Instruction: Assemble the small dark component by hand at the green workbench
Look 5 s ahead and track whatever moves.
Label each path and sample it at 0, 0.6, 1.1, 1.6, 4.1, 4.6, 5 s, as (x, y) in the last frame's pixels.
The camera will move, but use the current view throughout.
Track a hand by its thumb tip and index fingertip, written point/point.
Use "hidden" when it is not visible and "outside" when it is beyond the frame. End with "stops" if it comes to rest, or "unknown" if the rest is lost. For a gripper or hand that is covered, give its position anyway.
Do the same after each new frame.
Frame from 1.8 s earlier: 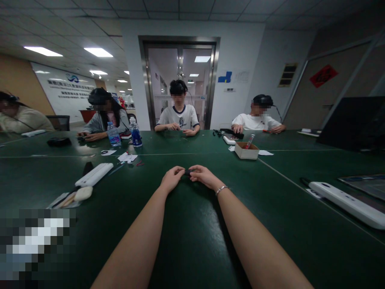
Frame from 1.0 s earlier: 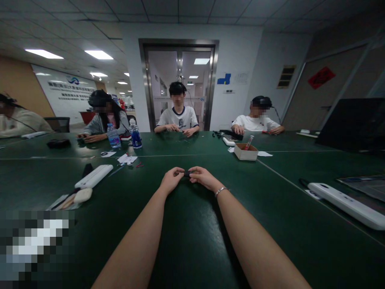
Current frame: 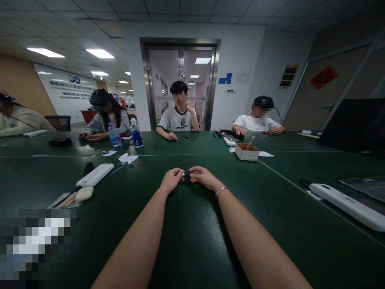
small dark component: (186, 174) (186, 175) (186, 173) (187, 173) (180, 173) stops

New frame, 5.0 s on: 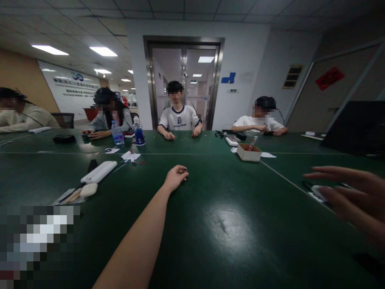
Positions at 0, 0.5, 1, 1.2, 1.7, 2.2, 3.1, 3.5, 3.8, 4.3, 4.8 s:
left hand: (188, 174)/(187, 170) (182, 165)/(181, 164) (183, 170)/(182, 167) (183, 172)/(183, 167) (182, 171)/(181, 165) (181, 165)/(179, 177) (179, 165)/(178, 177) (180, 165)/(178, 177) (180, 166)/(179, 176) (181, 166)/(180, 173) (183, 169)/(181, 169)

